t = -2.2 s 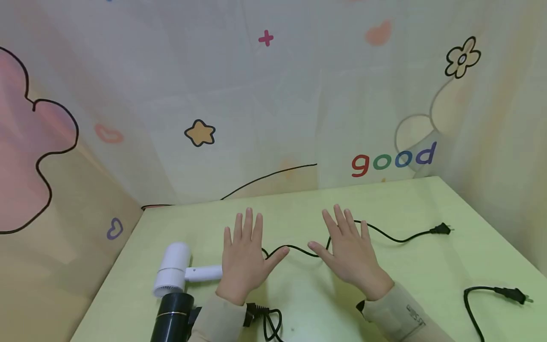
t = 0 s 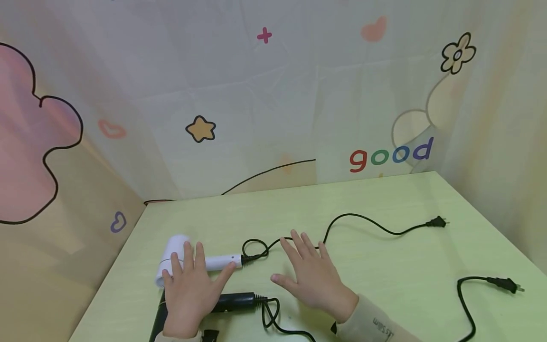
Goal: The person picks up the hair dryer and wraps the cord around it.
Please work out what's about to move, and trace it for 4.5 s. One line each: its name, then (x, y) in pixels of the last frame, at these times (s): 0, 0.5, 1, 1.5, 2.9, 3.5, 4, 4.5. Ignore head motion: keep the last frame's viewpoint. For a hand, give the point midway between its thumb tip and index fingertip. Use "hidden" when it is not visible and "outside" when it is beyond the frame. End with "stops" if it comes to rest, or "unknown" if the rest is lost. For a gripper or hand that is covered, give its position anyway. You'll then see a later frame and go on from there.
black hair dryer: (174, 307) (174, 307) (174, 307) (174, 307) (177, 307) (182, 291) (201, 274) (225, 255)
black hair dryer's power cord: (292, 332) (292, 332) (292, 332) (292, 332) (300, 324) (336, 318) (348, 303) (364, 287)
left hand: (223, 247) (214, 255) (202, 264) (195, 275) (188, 293) (189, 272) (200, 253) (224, 233)

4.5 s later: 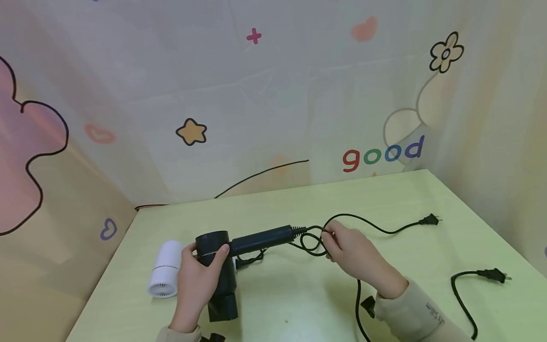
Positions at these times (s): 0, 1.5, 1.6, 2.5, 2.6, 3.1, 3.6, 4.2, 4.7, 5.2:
black hair dryer: (218, 260) (248, 237) (248, 236) (239, 227) (243, 228) (254, 231) (253, 239) (248, 240) (249, 239) (251, 235)
black hair dryer's power cord: (359, 288) (372, 278) (372, 281) (336, 254) (330, 259) (319, 254) (364, 249) (366, 242) (366, 242) (359, 260)
left hand: (217, 238) (242, 218) (242, 217) (230, 208) (236, 207) (252, 210) (252, 215) (247, 217) stops
right hand: (324, 236) (341, 215) (340, 218) (337, 257) (332, 263) (331, 259) (331, 221) (332, 207) (335, 204) (323, 218)

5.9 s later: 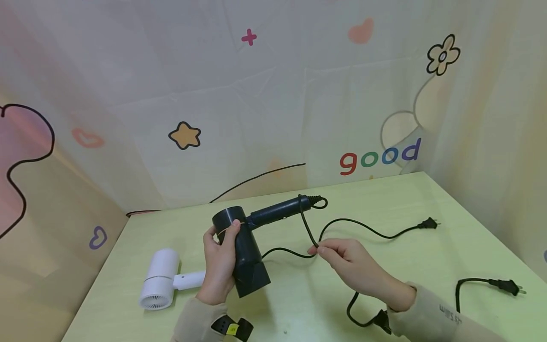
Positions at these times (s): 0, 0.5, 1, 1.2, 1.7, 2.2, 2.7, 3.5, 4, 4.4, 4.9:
black hair dryer: (243, 239) (233, 240) (232, 239) (234, 239) (235, 239) (243, 243) (249, 250) (261, 273) (265, 279) (260, 274) (254, 263)
black hair dryer's power cord: (317, 247) (315, 269) (312, 280) (312, 285) (313, 277) (310, 278) (308, 265) (318, 236) (325, 223) (323, 223) (316, 240)
left hand: (233, 218) (224, 219) (222, 219) (223, 220) (231, 221) (240, 220) (250, 226) (265, 248) (271, 253) (266, 247) (255, 237)
right hand: (320, 252) (309, 264) (306, 267) (305, 271) (313, 274) (316, 278) (319, 268) (327, 236) (327, 217) (324, 217) (319, 239)

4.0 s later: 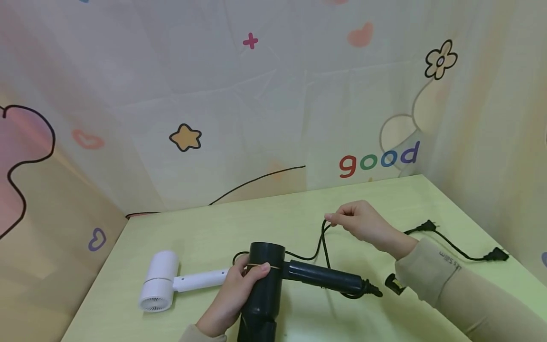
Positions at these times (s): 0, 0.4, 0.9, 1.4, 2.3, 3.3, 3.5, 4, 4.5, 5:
black hair dryer: (265, 280) (261, 276) (254, 264) (245, 252) (228, 240) (230, 244) (232, 246) (238, 252) (244, 257) (244, 257)
black hair dryer's power cord: (325, 224) (323, 225) (317, 242) (315, 248) (312, 259) (306, 253) (309, 250) (313, 240) (311, 237) (321, 208)
left hand: (271, 254) (267, 248) (255, 239) (244, 230) (224, 219) (228, 221) (230, 223) (237, 229) (245, 233) (247, 233)
right hand: (327, 219) (325, 218) (320, 241) (327, 256) (323, 274) (315, 262) (314, 257) (322, 247) (328, 235) (326, 206)

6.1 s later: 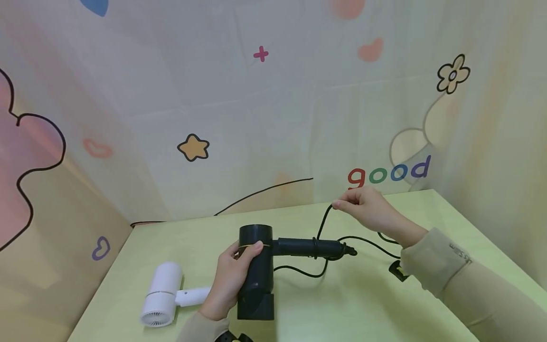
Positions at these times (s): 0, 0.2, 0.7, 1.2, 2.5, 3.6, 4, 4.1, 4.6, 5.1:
black hair dryer: (258, 260) (258, 256) (261, 250) (259, 245) (250, 238) (252, 237) (253, 241) (253, 242) (262, 246) (265, 254)
black hair dryer's power cord: (327, 211) (324, 213) (320, 219) (321, 231) (317, 246) (319, 247) (327, 240) (327, 240) (325, 243) (328, 239)
left hand: (264, 235) (265, 232) (264, 227) (260, 223) (248, 217) (251, 218) (251, 222) (251, 222) (262, 226) (267, 235)
right hand: (332, 206) (328, 208) (323, 217) (324, 236) (333, 273) (331, 264) (338, 253) (338, 253) (333, 254) (344, 236)

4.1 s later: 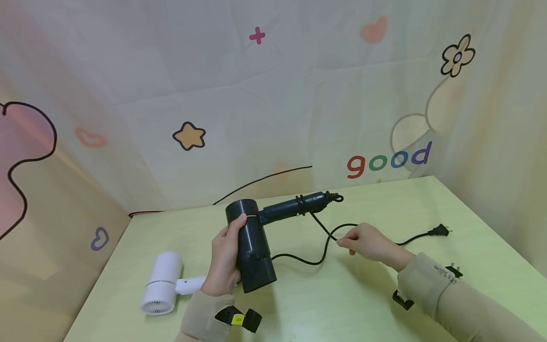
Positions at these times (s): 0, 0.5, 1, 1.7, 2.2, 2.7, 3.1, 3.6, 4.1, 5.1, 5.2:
black hair dryer: (252, 233) (262, 237) (264, 245) (271, 258) (272, 255) (270, 247) (270, 243) (265, 237) (257, 233) (252, 233) (252, 233)
black hair dryer's power cord: (327, 230) (325, 233) (328, 228) (337, 220) (338, 216) (332, 213) (329, 215) (329, 223) (323, 230) stops
left hand: (251, 213) (262, 217) (267, 227) (278, 234) (274, 230) (268, 225) (266, 222) (259, 217) (249, 213) stops
right hand: (338, 242) (332, 243) (344, 226) (344, 208) (345, 203) (340, 208) (336, 216) (333, 228) (336, 248) (339, 259) (340, 258)

